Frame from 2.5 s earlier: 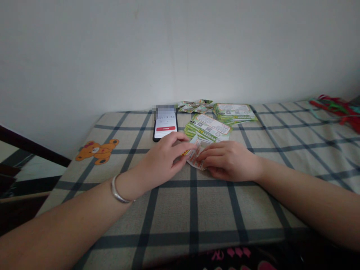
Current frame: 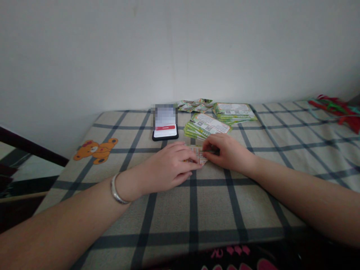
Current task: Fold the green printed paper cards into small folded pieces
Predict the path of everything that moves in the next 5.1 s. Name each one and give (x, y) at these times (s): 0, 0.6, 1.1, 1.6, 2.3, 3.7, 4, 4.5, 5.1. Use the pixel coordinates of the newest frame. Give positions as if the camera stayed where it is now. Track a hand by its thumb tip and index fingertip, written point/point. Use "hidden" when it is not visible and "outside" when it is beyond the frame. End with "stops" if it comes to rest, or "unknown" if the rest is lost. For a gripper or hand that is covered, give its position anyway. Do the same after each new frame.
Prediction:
left hand: (192, 171)/(204, 169) (191, 173)/(204, 168) (191, 173)/(203, 168) (191, 169)/(202, 164) (189, 172)/(201, 163) (189, 174)/(200, 165) (188, 174)/(200, 165) (190, 177)/(199, 168) (192, 172)/(198, 169)
right hand: (206, 154)/(204, 153) (207, 158)/(203, 156) (208, 159)/(203, 156) (206, 155)/(201, 154) (207, 156)/(200, 156) (213, 157)/(208, 158) (217, 151)/(210, 153) (216, 149)/(214, 149) (210, 153)/(205, 151)

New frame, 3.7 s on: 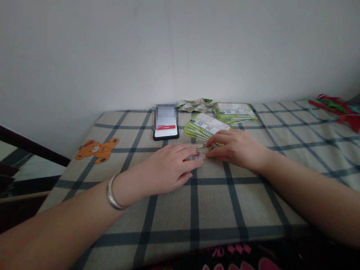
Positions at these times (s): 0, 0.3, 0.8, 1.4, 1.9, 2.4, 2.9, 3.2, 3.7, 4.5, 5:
left hand: (190, 172)/(201, 164) (190, 172)/(201, 164) (191, 176)/(200, 167) (193, 171)/(199, 168) (194, 167)/(201, 161) (194, 165)/(192, 160) (188, 158)/(186, 159) (186, 157)/(189, 157) (185, 157)/(189, 159) (186, 157)/(189, 158) (183, 148)/(187, 144)
right hand: (214, 156)/(209, 157) (218, 150)/(211, 152) (217, 149)/(215, 148) (211, 152)/(206, 151) (210, 151)/(210, 152) (207, 153)/(209, 154) (207, 155)/(207, 154) (205, 159)/(205, 158) (205, 155)/(201, 151) (209, 153)/(205, 150) (211, 145)/(211, 143)

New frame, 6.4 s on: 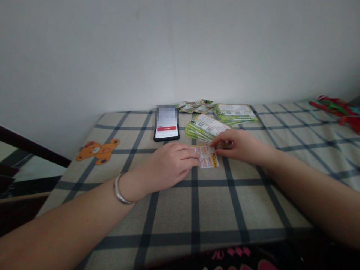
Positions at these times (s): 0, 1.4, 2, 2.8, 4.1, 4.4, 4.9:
right hand: (216, 151)/(211, 149) (215, 163)/(208, 162) (209, 159)/(208, 157) (206, 156)/(204, 152) (207, 160)/(202, 156) (207, 161)/(202, 156) (211, 158)/(205, 159)

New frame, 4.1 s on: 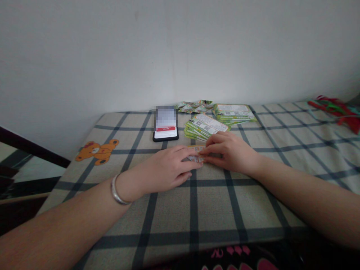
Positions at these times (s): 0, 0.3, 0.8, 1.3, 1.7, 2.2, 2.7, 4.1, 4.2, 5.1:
right hand: (204, 160)/(200, 155) (205, 160)/(200, 155) (209, 158)/(203, 158) (209, 155)/(200, 157) (209, 158)/(200, 158) (210, 165)/(202, 165) (217, 156)/(205, 161) (226, 145)/(214, 151) (224, 147)/(215, 152) (222, 149)/(214, 154)

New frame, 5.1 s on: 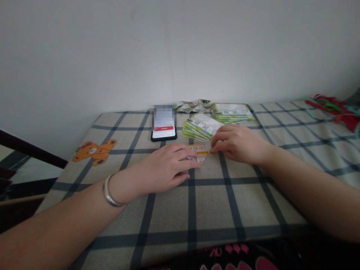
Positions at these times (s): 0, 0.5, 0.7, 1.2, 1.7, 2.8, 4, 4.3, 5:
partly folded printed paper card: (199, 153) (199, 154) (198, 155) (198, 154) (198, 154) (200, 160) (196, 163) (194, 161) (192, 159)
left hand: (188, 174)/(200, 167) (187, 174)/(197, 169) (187, 173)/(197, 168) (189, 171)/(198, 164) (190, 172)/(200, 165) (188, 165)/(195, 165) (186, 162)/(190, 160) (185, 158)/(187, 155) (190, 170)/(194, 156)
right hand: (219, 148)/(212, 154) (216, 148)/(207, 148) (209, 154)/(199, 148) (208, 155)/(199, 148) (206, 156)/(210, 157) (206, 158)/(200, 156) (205, 162)/(200, 158) (204, 161)/(203, 159) (200, 168)/(202, 164)

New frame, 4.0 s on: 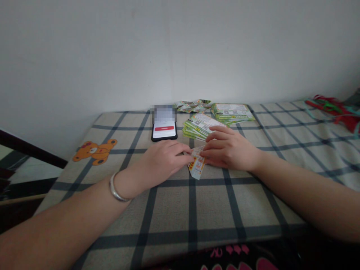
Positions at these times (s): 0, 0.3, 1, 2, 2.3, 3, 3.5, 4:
partly folded printed paper card: (197, 163) (195, 160) (193, 158) (194, 156) (194, 155) (195, 157) stops
left hand: (187, 162)/(191, 160) (186, 157)/(188, 154) (191, 169)/(195, 156) (192, 167)/(187, 160) (191, 164)/(185, 164) (190, 160)/(184, 162) stops
right hand: (206, 161)/(201, 157) (205, 160)/(204, 158) (201, 168)/(203, 163) (200, 165)/(204, 163) (201, 163)/(206, 164) (200, 157)/(200, 158) (211, 161)/(211, 163) (210, 158)/(214, 160)

